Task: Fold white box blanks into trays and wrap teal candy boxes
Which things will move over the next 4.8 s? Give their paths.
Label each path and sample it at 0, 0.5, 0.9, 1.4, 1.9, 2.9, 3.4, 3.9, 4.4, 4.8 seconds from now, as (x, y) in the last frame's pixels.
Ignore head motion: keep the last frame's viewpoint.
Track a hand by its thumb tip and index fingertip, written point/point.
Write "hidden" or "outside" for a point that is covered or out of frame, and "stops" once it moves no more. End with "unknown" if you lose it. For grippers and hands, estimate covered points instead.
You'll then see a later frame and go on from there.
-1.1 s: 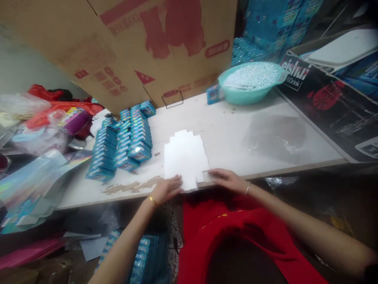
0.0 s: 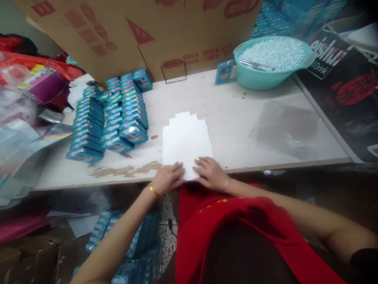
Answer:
bunch of white box blanks: (187, 145) (187, 144) (187, 144) (187, 143) (186, 141) (188, 141) (187, 141) (192, 158) (204, 163) (209, 158)
left hand: (183, 180)/(185, 172) (184, 181)/(185, 171) (184, 180)/(187, 174) (184, 170)/(183, 170) (185, 165)/(177, 155) (187, 158)/(182, 157) (186, 160)/(183, 159) (172, 160)/(171, 160) (189, 159)/(183, 152) (195, 157)/(187, 152)
right hand: (195, 179)/(194, 170) (195, 182)/(193, 169) (194, 178)/(193, 169) (194, 166)/(195, 168) (193, 162)/(190, 146) (196, 155)/(198, 151) (197, 157)/(196, 139) (214, 187)/(200, 185) (225, 151)/(221, 151) (229, 151)/(226, 150)

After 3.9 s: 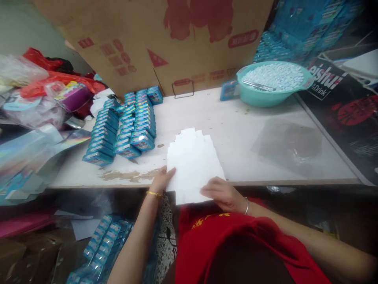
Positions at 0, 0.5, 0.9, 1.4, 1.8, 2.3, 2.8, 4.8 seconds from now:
bunch of white box blanks: (195, 167) (209, 172) (214, 168) (219, 165) (223, 161) (222, 160) (219, 162) (220, 151)
left hand: (176, 168)/(174, 168) (191, 169)/(186, 161) (197, 167)/(190, 162) (198, 163)/(195, 160) (200, 159)/(196, 163) (200, 162)/(194, 155) (201, 161)/(199, 156) (216, 155)/(211, 146)
right hand: (214, 197)/(200, 193) (226, 163)/(222, 163) (230, 163)/(227, 162) (236, 161)/(231, 159) (239, 160)/(236, 157) (232, 161)/(232, 158) (232, 153)/(229, 152) unknown

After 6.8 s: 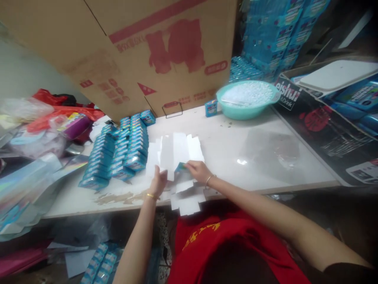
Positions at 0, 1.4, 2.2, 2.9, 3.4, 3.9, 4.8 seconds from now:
bunch of white box blanks: (177, 158) (164, 156) stops
white and teal tray blank: hidden (230, 166) (234, 162) (229, 159) (228, 156) (227, 157) (234, 158)
left hand: (158, 164)/(173, 170) (215, 194)/(221, 191) (228, 185)/(228, 186) (236, 187)/(234, 176) unknown
right hand: (185, 164)/(188, 172) (256, 195)/(248, 193) (243, 188)/(239, 188) (240, 193)/(240, 180) (240, 189)/(231, 179) (230, 182)/(229, 182) (261, 176)/(258, 175)

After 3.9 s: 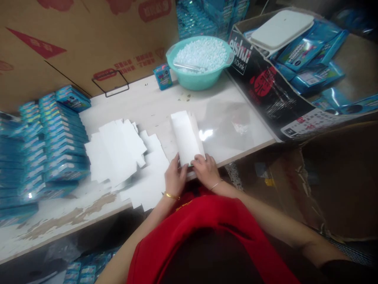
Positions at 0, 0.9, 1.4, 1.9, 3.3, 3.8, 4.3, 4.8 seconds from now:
white and teal tray blank: (187, 140) (193, 140) (193, 141) (192, 139) (194, 150) (192, 150) (188, 150) (189, 149)
left hand: (186, 164)/(180, 152) (187, 150)/(182, 154) (188, 153)/(190, 142) (183, 147)/(180, 149) (195, 157)/(201, 147) (184, 176)/(189, 172) (182, 168)/(185, 170) (188, 163)/(185, 166)
right hand: (193, 165)/(193, 165) (220, 152)/(217, 151) (202, 154)/(197, 146) (203, 152)/(203, 153) (214, 172)/(201, 161) (201, 170)/(202, 168) (206, 164)/(198, 162) (209, 175)/(198, 162)

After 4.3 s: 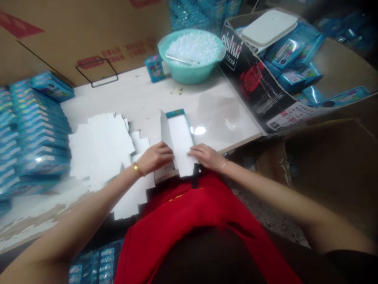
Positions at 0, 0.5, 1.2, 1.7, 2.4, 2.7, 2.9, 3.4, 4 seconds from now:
white and teal tray blank: (180, 142) (181, 143) (181, 130) (180, 130) (180, 127) (179, 118) (178, 116) (172, 125) (188, 134)
left hand: (173, 160)/(176, 162) (179, 155)/(176, 159) (178, 149)/(171, 139) (178, 149)/(169, 137) (180, 154)/(180, 154) (186, 152)/(187, 153) (191, 149)/(194, 151) unknown
right hand: (196, 156)/(189, 154) (200, 167)/(189, 154) (188, 145)/(188, 135) (187, 152)/(184, 155) (187, 153)/(186, 146) (193, 141)/(193, 135) (194, 138)/(192, 136) (189, 135)/(188, 133) (196, 125)/(200, 122)

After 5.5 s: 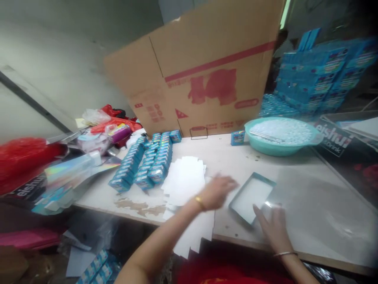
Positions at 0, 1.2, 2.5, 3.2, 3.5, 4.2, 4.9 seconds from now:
white and teal tray blank: (253, 198) (231, 190) stops
bunch of three teal candy boxes: (157, 172) (156, 157) (233, 172) stops
bunch of three teal candy boxes: (160, 162) (160, 162) (163, 156) (183, 166) (201, 176) (240, 195) (248, 193)
left hand: (224, 197)/(236, 186) (160, 167)/(149, 144) (164, 165)/(165, 147) unknown
right hand: (257, 212)/(275, 200) (244, 210)/(241, 188) (242, 207)/(244, 190) (242, 202)/(244, 186) (244, 203)/(242, 189) (245, 203)/(241, 190) (291, 200)/(298, 199)

